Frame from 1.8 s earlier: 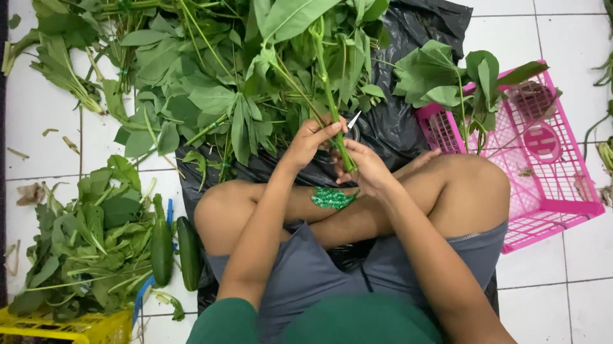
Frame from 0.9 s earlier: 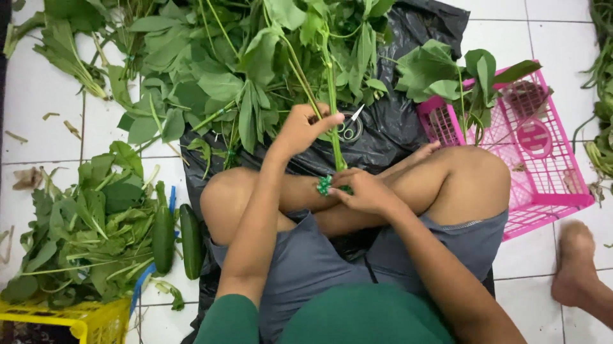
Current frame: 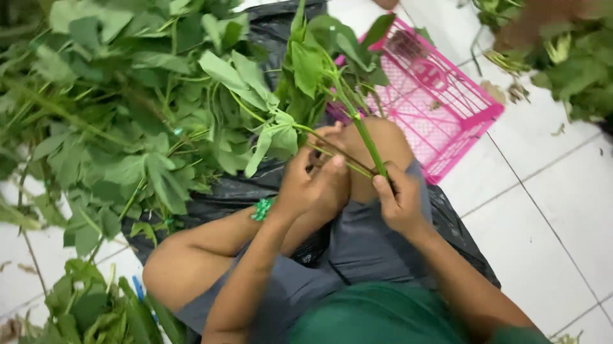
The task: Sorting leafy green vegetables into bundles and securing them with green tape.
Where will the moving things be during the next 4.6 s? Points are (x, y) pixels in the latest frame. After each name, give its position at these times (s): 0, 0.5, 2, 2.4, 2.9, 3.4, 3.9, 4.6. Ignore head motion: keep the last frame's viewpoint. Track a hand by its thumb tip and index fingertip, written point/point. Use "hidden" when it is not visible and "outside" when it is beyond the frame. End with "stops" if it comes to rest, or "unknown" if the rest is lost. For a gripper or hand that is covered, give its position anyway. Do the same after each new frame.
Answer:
leafy bunch with thick green and brown stems: (306, 100) (367, 73) (369, 74) (371, 64) stops
left hand: (344, 157)/(339, 128) (431, 126)/(427, 106) (383, 132)/(357, 111) (296, 174)/(286, 157) (236, 158)/(216, 147) (232, 152)/(213, 142) (202, 150)/(190, 143) (160, 139)/(160, 148)
right hand: (376, 172)/(372, 185) (433, 151)/(425, 143) (409, 126)/(406, 123) (445, 88)/(491, 56) (290, 99)/(286, 88) (253, 152)/(257, 136) (249, 148)/(252, 142) (254, 157)/(257, 147)

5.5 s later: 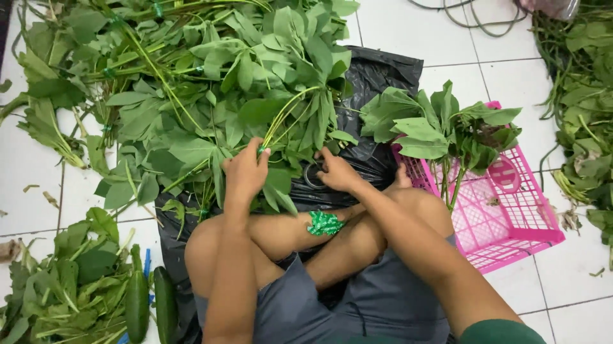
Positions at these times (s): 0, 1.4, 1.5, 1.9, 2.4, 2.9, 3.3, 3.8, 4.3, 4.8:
leafy bunch with thin curved stems: (287, 100) (304, 112) (303, 112) (307, 116) (310, 106) (302, 83) (242, 114) (239, 107) (259, 111) (277, 113)
small scissors with black and green handles: hidden hidden hidden hidden hidden hidden hidden (335, 177) (328, 184) (319, 194)
small green tape tie: (261, 150) (277, 157) (276, 156) (281, 159) (288, 150) (295, 150) (294, 177) hidden hidden hidden
left hand: (266, 149)/(263, 144) (265, 174)/(268, 164) (265, 174)/(269, 163) (270, 175)/(274, 166) (271, 182)/(273, 167) (276, 135)/(286, 134) (297, 151)/(301, 159) (277, 148)/(293, 174) (301, 152)/(303, 153) (320, 159)/(310, 168)
right hand: (320, 174)/(319, 159) (284, 157)/(290, 159) (286, 157)/(293, 164) (275, 169)/(288, 168) (283, 159)/(292, 157) (292, 158)/(301, 152) (307, 195)/(309, 185) (336, 203)/(349, 196) (322, 206)/(348, 206) (322, 214)/(334, 211)

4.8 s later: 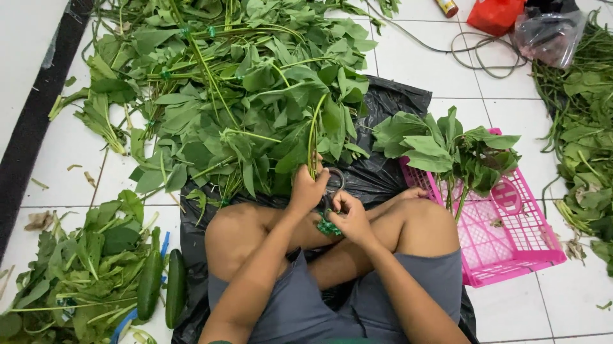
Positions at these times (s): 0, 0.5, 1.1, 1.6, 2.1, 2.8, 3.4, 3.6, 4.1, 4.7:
leafy bunch with thin curved stems: (299, 119) (285, 114) (281, 112) (282, 114) (280, 112) (288, 112) (285, 110) (277, 110) (279, 113) (295, 120)
small scissors with black and green handles: (328, 202) (330, 200) (324, 209) (322, 208) (316, 210) (313, 215) (326, 204) (327, 201) hidden hidden
small green tape tie: hidden hidden (302, 177) (305, 179) (303, 182) (306, 184) (303, 180) (301, 179) (302, 178) (324, 186)
left hand: (332, 164)/(322, 172) (325, 158)/(320, 168) (280, 150)/(307, 149) (297, 149)/(314, 157) (284, 149)/(312, 160) (286, 155)/(315, 172) (301, 152)/(310, 168) (299, 151)/(305, 166) (297, 152)/(305, 165) (323, 155)/(322, 182)
right hand: (330, 217)/(341, 213) (330, 199)/(330, 186) (325, 219)/(323, 215) (333, 217)/(325, 220) (318, 227)/(318, 218) (310, 233)/(313, 220) (324, 213)/(330, 206) (328, 211)/(332, 206) (334, 191)/(334, 189) (360, 187)/(345, 189)

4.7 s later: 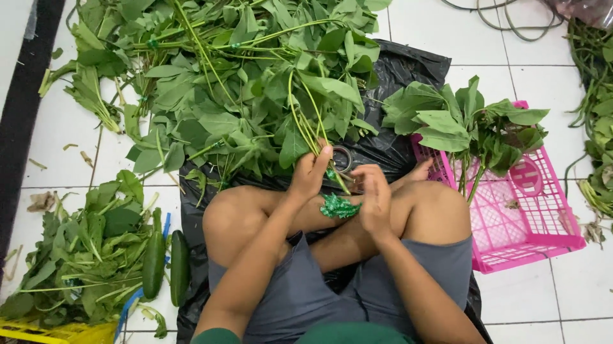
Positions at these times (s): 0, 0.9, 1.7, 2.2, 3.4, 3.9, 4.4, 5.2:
leafy bunch with thin curved stems: (297, 100) (314, 102) (313, 101) (301, 97) (290, 93) (271, 95) (269, 96) (271, 100)
small green tape tie: (329, 174) hidden (329, 176) (326, 170) hidden (308, 159) (308, 159) hidden
left hand: (329, 139)/(327, 169) (341, 157)/(335, 167) (331, 145)/(343, 161) (328, 143)/(333, 161) (317, 134)/(318, 159) (299, 132)/(309, 150) (299, 134)/(308, 150) (320, 152)/(309, 144)
right hand: (369, 174)/(352, 176) (346, 175)/(345, 177) (353, 175)/(351, 181) (348, 177)/(347, 182) (346, 176)/(345, 173) (343, 175)/(345, 172) stops

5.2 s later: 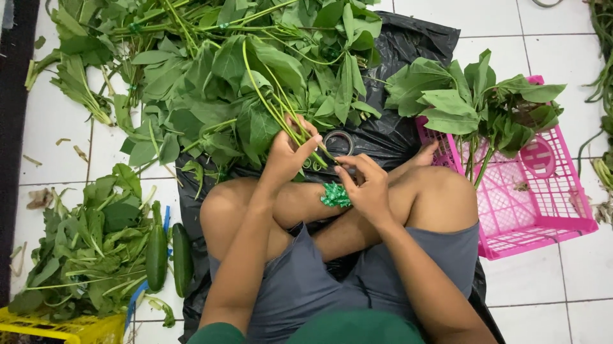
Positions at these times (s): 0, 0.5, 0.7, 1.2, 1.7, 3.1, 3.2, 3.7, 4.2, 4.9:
leafy bunch with thin curved stems: (259, 84) (252, 79) (248, 80) (248, 81) (248, 81) (256, 87) (262, 87) (292, 96) (298, 100) (300, 99)
left hand: (315, 139)/(303, 130) (313, 137)/(306, 131) (314, 135)/(305, 129) (312, 135)/(300, 127) (311, 134)/(299, 127) (319, 134)/(307, 127) (323, 138)/(313, 132) (344, 155)/(334, 134) (338, 144)/(341, 145) (334, 136)/(343, 144)

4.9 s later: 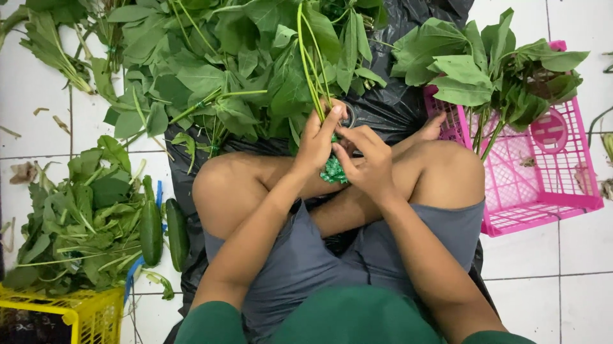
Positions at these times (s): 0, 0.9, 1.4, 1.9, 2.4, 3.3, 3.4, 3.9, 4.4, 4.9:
leafy bunch with thin curved stems: (302, 62) (274, 70) (253, 68) (255, 58) (262, 63) (349, 88) (343, 97) (442, 105) (524, 71) (510, 80)
left hand: (339, 107)/(348, 116) (341, 104)/(339, 110) (311, 88)/(313, 102) (305, 85)/(308, 101) (319, 94)/(319, 107) (385, 165)/(393, 153) (390, 169)/(405, 165) (393, 139)/(424, 138) (590, 62)/(512, 86) (526, 101)/(499, 111)
right hand: (333, 140)/(336, 131) (339, 139)/(336, 138) (326, 156)/(330, 130) (338, 157)/(345, 151) (337, 161)/(350, 154) (400, 169)/(379, 164) (414, 173)/(393, 165) (483, 190)/(479, 189) (502, 173)/(508, 168) (490, 179)/(492, 179)

